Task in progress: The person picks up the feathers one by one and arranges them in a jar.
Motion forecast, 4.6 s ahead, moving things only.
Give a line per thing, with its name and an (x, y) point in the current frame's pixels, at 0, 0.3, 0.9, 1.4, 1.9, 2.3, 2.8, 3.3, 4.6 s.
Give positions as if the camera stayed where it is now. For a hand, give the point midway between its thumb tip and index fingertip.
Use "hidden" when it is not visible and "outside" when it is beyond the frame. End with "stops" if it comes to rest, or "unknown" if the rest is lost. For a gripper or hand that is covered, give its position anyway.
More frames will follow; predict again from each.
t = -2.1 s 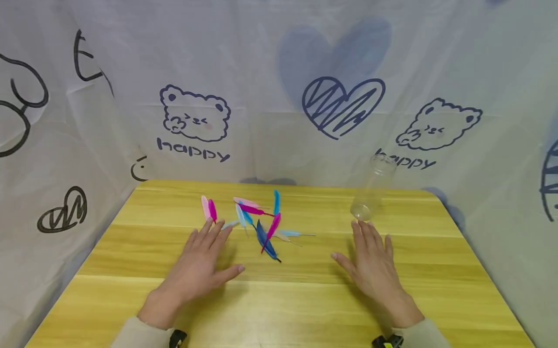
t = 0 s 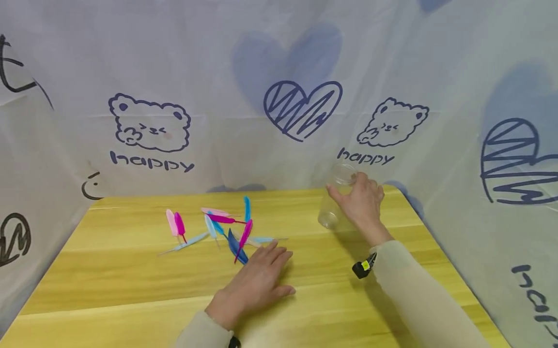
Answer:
clear jar: (336, 196) (329, 209) (310, 236) (285, 256) (272, 263) (270, 263) (273, 263) (272, 263) (268, 260)
left hand: (291, 265) (287, 267) (280, 266) (281, 263) (271, 268) (269, 269) (272, 267) (271, 267) (172, 227)
right hand: (336, 182) (329, 195) (308, 225) (282, 243) (268, 251) (265, 249) (271, 249) (269, 249) (266, 246)

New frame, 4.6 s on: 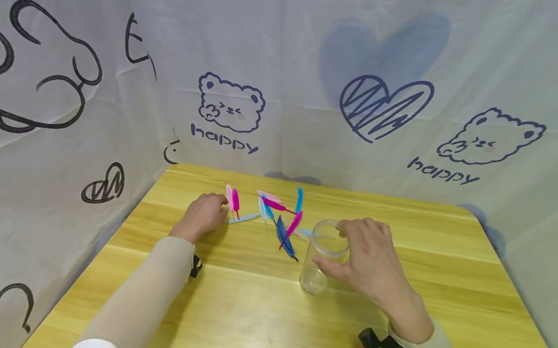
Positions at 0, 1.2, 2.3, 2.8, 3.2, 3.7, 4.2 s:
light blue feather: (243, 218) (250, 223) (252, 238) (252, 243) (252, 244) (252, 242) (255, 239)
magenta feather: (236, 202) (248, 205) (243, 209) stops
pale pink feather: (230, 198) (244, 198) (234, 205) stops
left hand: (229, 204) (241, 210) (238, 243) (242, 234) (243, 238) (244, 236) (248, 229)

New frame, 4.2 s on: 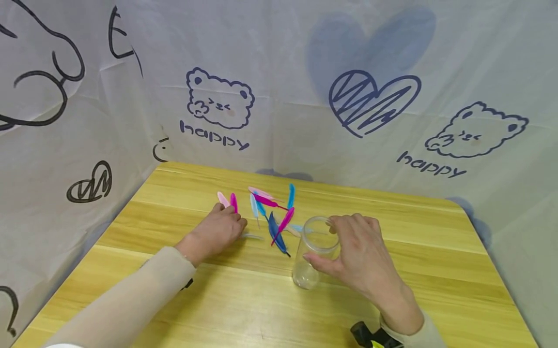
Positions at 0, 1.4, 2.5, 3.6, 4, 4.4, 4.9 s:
light blue feather: (247, 236) (264, 199) (298, 189) (341, 205) (341, 219) (330, 221) (329, 222)
left hand: (240, 226) (257, 200) (282, 191) (324, 207) (320, 218) (311, 220) (310, 224)

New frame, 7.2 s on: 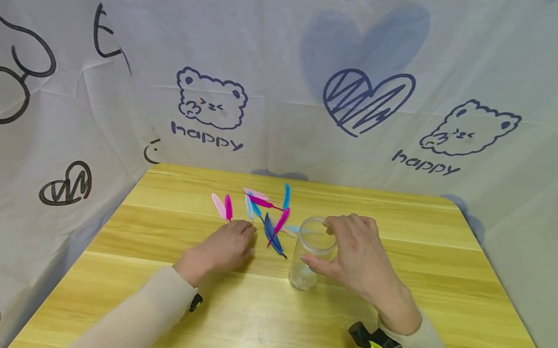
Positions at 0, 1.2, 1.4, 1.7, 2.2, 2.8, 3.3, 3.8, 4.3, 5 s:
magenta feather: (228, 208) (228, 208) (228, 208) (243, 218) (242, 218) (248, 227) (245, 225) (246, 229) (247, 224) (246, 215)
pale pink feather: (220, 207) (236, 213) (240, 211) (237, 212) (237, 212) (243, 211) (243, 212) (248, 216) (247, 222) (246, 215)
left hand: (253, 235) (223, 223) (228, 225) (229, 228) (232, 226) (236, 223) (233, 224) (236, 223) (237, 222) (232, 216)

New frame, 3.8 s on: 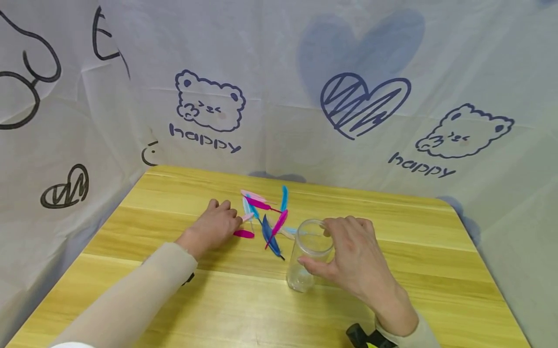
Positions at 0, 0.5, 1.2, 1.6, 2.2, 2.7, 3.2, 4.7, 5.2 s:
magenta feather: (243, 234) (244, 229) (244, 219) (242, 211) (247, 200) (259, 191) (278, 189) (326, 224) (318, 223)
left hand: (234, 224) (235, 223) (231, 218) (233, 209) (238, 201) (250, 193) (267, 192) (311, 218) (305, 220)

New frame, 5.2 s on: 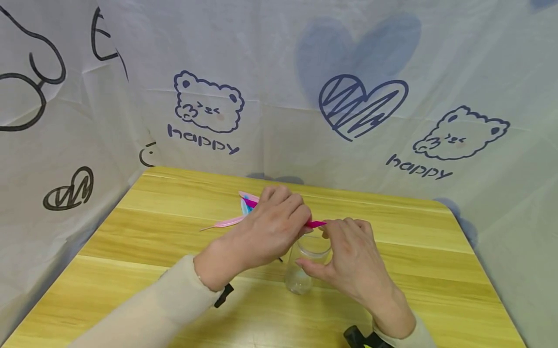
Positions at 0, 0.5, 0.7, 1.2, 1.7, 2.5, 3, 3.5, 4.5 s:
magenta feather: (316, 224) (320, 229) (302, 271) stops
pale pink feather: (228, 223) (228, 223) (228, 223) (228, 223) (228, 223) (228, 223) (233, 223) (236, 223) (238, 217)
left hand: (303, 221) (304, 222) (305, 222) (299, 219) (252, 198) (221, 216) (222, 218) (224, 219) (228, 214)

